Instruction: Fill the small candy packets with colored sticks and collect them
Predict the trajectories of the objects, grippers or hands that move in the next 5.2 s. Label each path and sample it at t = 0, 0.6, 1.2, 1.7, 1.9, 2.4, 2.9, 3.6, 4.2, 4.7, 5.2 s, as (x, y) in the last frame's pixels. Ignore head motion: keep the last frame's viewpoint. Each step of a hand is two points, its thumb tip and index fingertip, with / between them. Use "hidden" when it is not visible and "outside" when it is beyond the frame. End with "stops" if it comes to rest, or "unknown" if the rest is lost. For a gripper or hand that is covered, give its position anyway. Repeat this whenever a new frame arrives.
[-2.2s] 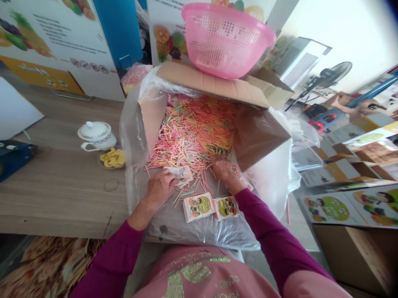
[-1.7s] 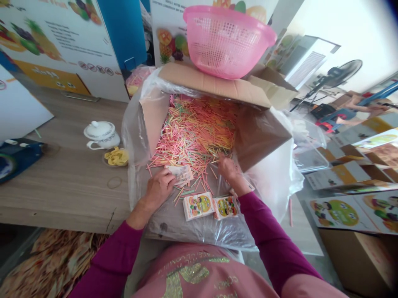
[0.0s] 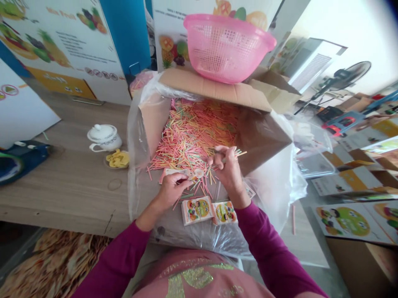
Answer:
small printed candy packet: (187, 176) (185, 175) (170, 183) (162, 197) (149, 201) (47, 239) (88, 214) (84, 212) stops
bunch of colored candy sticks: (228, 156) (199, 169) hidden hidden hidden hidden hidden hidden hidden hidden hidden
bunch of colored candy sticks: hidden hidden hidden hidden hidden hidden hidden hidden hidden (203, 157) (216, 150)
left hand: (192, 182)/(190, 184) (194, 179)/(192, 180) (173, 186)/(175, 184) (165, 197)/(168, 197) (149, 203)/(154, 203) (50, 237)/(58, 230) (87, 208)/(92, 203) (177, 186)/(180, 183) (177, 184)/(176, 187) (174, 184)/(177, 186) (172, 180)/(175, 185)
right hand: (232, 143)/(214, 149) (194, 165)/(183, 164) (176, 184)/(175, 183) (167, 196)/(157, 198) (161, 193)/(156, 195) (119, 191)/(117, 192) (200, 249)/(198, 260) (211, 172)/(201, 167) (202, 162)/(199, 158) (202, 159)/(202, 156) (210, 148)/(207, 151)

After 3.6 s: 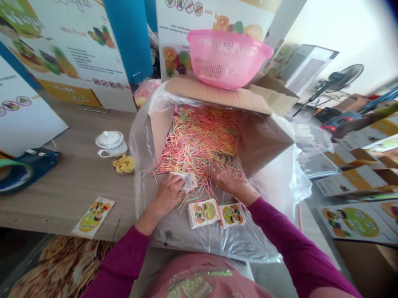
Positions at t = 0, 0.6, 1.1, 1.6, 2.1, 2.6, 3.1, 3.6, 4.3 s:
bunch of colored candy sticks: hidden hidden (207, 160) (220, 152) (220, 151) (225, 154) (219, 158) (205, 168) (192, 170)
left hand: (183, 189)/(186, 187) (183, 187)/(182, 191) (180, 188)/(183, 189) (178, 184)/(181, 188) (179, 182)/(180, 188) (178, 181)/(178, 186) (187, 182)/(186, 183) (197, 180)/(194, 181) (202, 176)/(199, 176)
right hand: (216, 174)/(205, 170) (206, 165)/(203, 162) (206, 162)/(206, 159) (214, 151)/(211, 154) (213, 149)/(209, 156) (218, 146)/(214, 150) (219, 149)/(202, 153) (200, 163)/(185, 168) (196, 164)/(186, 160)

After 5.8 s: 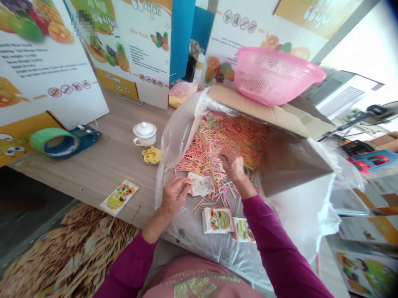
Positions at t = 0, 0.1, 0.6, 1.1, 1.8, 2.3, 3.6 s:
small printed candy packet: (188, 184) (194, 183) (208, 186) (214, 194) (202, 196) (208, 200) (200, 206)
left hand: (190, 184)/(192, 182) (193, 184)/(196, 182) (209, 186)/(208, 188) (208, 194)/(210, 192) (205, 198)/(206, 197) (207, 201)/(210, 198) (203, 204)/(204, 204)
right hand: (221, 155)/(217, 158) (229, 158)/(226, 161) (244, 170)/(242, 172) (231, 194)/(227, 195) (229, 185)/(227, 183) (220, 189)/(215, 189) (205, 208)/(200, 213)

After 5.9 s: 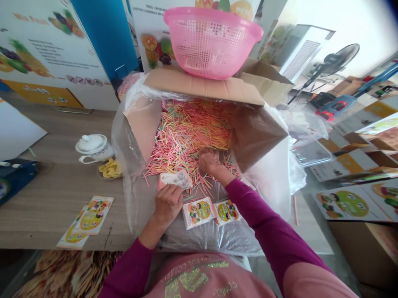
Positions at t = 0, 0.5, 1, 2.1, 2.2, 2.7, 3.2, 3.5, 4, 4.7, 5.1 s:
small printed candy packet: hidden hidden (174, 182) (174, 181) (175, 181) (175, 182) (179, 181) (185, 179) (185, 180) (175, 191) (175, 200)
bunch of colored candy sticks: hidden hidden hidden (215, 157) (211, 161) (194, 170) (195, 170) (196, 169) (192, 174) hidden hidden
left hand: (178, 190)/(180, 195) (175, 194)/(182, 187) (174, 193)/(178, 189) (171, 186)/(172, 188) (176, 188)/(176, 189) (185, 185)/(183, 186) (188, 183)/(185, 184) (195, 181)/(191, 181) (193, 182)/(192, 182) (168, 195)/(171, 188) (170, 202)/(170, 191)

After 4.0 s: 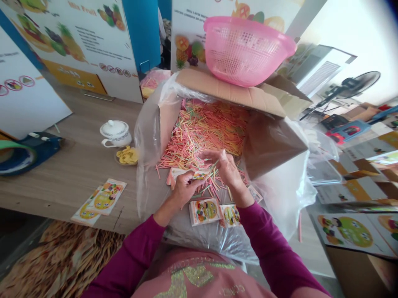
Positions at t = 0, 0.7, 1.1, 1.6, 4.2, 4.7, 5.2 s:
small printed candy packet: (197, 177) (187, 185) (186, 194) (181, 196) (110, 201) stops
bunch of colored candy sticks: hidden hidden hidden hidden (224, 154) (216, 165) (211, 167)
left hand: (205, 180)/(203, 179) (181, 188)/(185, 181) (182, 194)/(184, 184) (178, 196)/(183, 190) (185, 186)/(186, 188) (182, 184)/(185, 186) (188, 177)/(185, 181)
right hand: (224, 147)/(204, 152) (184, 184)/(181, 188) (187, 188)/(179, 191) (185, 196)/(179, 194) (218, 156)/(221, 162) (211, 163)/(209, 165) unknown

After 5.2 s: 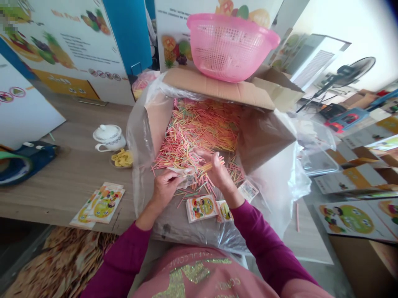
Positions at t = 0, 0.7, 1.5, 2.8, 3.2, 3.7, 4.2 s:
small printed candy packet: (183, 174) (183, 174) hidden (106, 203) stops
bunch of colored candy sticks: (205, 164) (190, 168) hidden hidden hidden hidden hidden
left hand: (182, 176)/(180, 180) (194, 180)/(192, 177) unknown

